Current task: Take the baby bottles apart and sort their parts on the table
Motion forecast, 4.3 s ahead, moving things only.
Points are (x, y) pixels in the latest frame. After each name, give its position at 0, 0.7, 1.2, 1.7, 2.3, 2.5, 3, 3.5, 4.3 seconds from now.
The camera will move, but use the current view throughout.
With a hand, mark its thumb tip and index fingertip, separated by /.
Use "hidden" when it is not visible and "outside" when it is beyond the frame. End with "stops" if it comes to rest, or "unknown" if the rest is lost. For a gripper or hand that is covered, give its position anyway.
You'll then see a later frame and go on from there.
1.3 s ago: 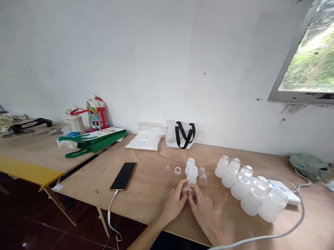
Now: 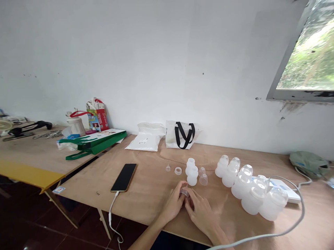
clear nipple with screw collar: (185, 192) (186, 189) (186, 189) (186, 188) (195, 185) (205, 181) (206, 177) (202, 179) (193, 194)
left hand: (185, 193)/(188, 186) (189, 190)/(189, 184) (187, 188)/(185, 178) (188, 187)/(186, 183) (187, 185)/(187, 182) (187, 190)/(187, 183) (191, 198)/(187, 179) (193, 198)/(179, 171) (195, 196)/(190, 177)
right hand: (189, 200)/(182, 192) (193, 186)/(187, 183) (192, 186)/(189, 183) (194, 187)/(192, 184) (202, 183)/(200, 187) (211, 177)/(211, 188) (213, 176)/(212, 178) (208, 181)/(204, 180) (197, 189)/(193, 191)

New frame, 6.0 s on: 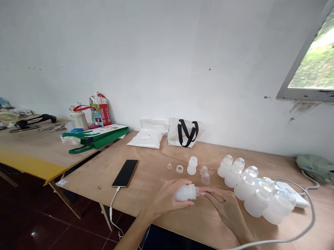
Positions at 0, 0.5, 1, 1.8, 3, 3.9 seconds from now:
right hand: (202, 192)/(198, 192) (202, 189)/(199, 194) (200, 188)/(204, 205) (199, 194)/(196, 199) (196, 195)/(192, 192) (198, 192)/(198, 201)

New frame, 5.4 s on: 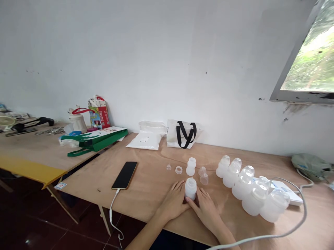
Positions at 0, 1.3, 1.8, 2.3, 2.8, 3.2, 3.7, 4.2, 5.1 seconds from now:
clear nipple with screw collar: (191, 183) (194, 171) (201, 182) (201, 182) (204, 189) (206, 195) (204, 195) (204, 194) (234, 179)
frosted baby bottle body: (190, 191) (190, 183) (188, 183) (185, 180) (186, 184) (188, 190) (186, 191) (189, 194) (219, 183)
clear dome bottle cap: (204, 178) (207, 180) (222, 174) (209, 182) (214, 191) (215, 198) (211, 196) (208, 194) (239, 178)
left hand: (193, 205)/(192, 185) (191, 193)/(187, 192) (187, 187)/(184, 181) (180, 180)/(182, 176) (179, 178)/(186, 177) (186, 192)/(183, 188) (192, 196)/(181, 188) (194, 203)/(186, 189) (197, 209)/(198, 197)
right hand: (189, 197)/(190, 194) (209, 181)/(212, 174) (226, 174)/(229, 171) (209, 180)/(209, 176) (207, 196)/(206, 185) (200, 203)/(204, 189) (194, 202)/(201, 192) (201, 181)/(203, 194) (229, 184)/(234, 171)

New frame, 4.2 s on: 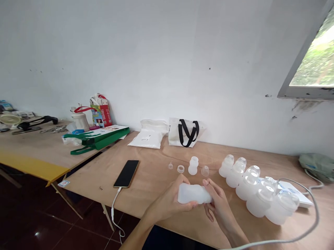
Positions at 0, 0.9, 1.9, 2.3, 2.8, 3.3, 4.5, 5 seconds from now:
clear nipple with screw collar: (207, 195) (238, 179) (234, 178) (235, 176) (230, 174) (223, 167) hidden hidden
frosted baby bottle body: (192, 194) (223, 183) (229, 185) (231, 185) (226, 183) (220, 174) (224, 164) (227, 166)
clear dome bottle cap: (211, 195) (244, 178) (236, 176) (237, 173) (232, 172) (225, 163) (231, 155) (232, 155)
left hand: (196, 204)/(187, 190) (199, 209)/(200, 197) stops
right hand: (204, 181)/(206, 194) (233, 184)/(238, 171) (233, 179)/(230, 170) (234, 178)/(232, 168) (229, 177)/(227, 167) (224, 169)/(221, 159) (216, 167)/(215, 157) (213, 172)/(210, 166)

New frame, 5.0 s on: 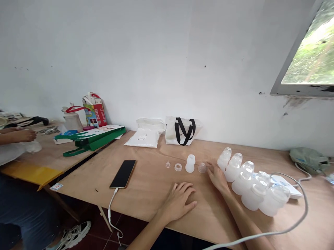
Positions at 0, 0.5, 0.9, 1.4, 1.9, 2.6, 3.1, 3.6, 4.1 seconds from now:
translucent screw ring: (178, 167) (178, 167) (178, 167) (178, 167) (178, 167) hidden hidden (187, 182) (186, 185)
clear silicone nipple: (168, 164) (168, 164) (168, 164) (168, 164) (168, 164) (168, 165) (175, 171) (186, 178) (187, 179)
left hand: (197, 205)/(197, 193) (197, 204)/(197, 193) (197, 204)/(197, 193) (197, 205)/(197, 194) (194, 199)/(187, 183) (189, 196)/(188, 198) (192, 200)/(189, 202) (195, 198)/(191, 195) (191, 190)/(189, 185)
right hand: (209, 169)/(207, 163) (211, 167)/(209, 161) (209, 166)/(208, 162) (202, 169)/(197, 165) (183, 176)/(173, 175) (171, 173)/(166, 169) (172, 173)/(166, 169) (189, 181)/(186, 177) (189, 181)/(189, 176)

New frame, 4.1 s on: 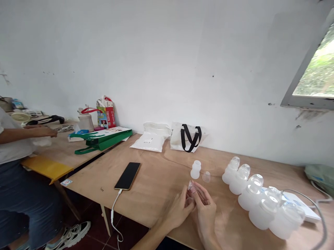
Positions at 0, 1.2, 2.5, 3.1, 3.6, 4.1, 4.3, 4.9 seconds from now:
translucent screw ring: (190, 192) (181, 189) (191, 193) (193, 195) (197, 205) (198, 198) (198, 197) (195, 194)
clear silicone nipple: (191, 186) (199, 203) (193, 192) (194, 194) (199, 203) (200, 198) (199, 195) (197, 195)
left hand: (194, 199)/(193, 193) (181, 197)/(186, 187) (199, 203)/(200, 189) (198, 204)/(201, 189) (197, 212)/(207, 199) (200, 208)/(206, 191) (198, 198)/(206, 187) (195, 194)/(195, 195)
right hand: (193, 189)/(194, 183) (203, 204)/(200, 208) (195, 196)/(190, 198) (194, 196)/(195, 198) (194, 200)/(198, 203) (199, 192)/(202, 198) (197, 193)/(197, 197) (197, 192)/(195, 195)

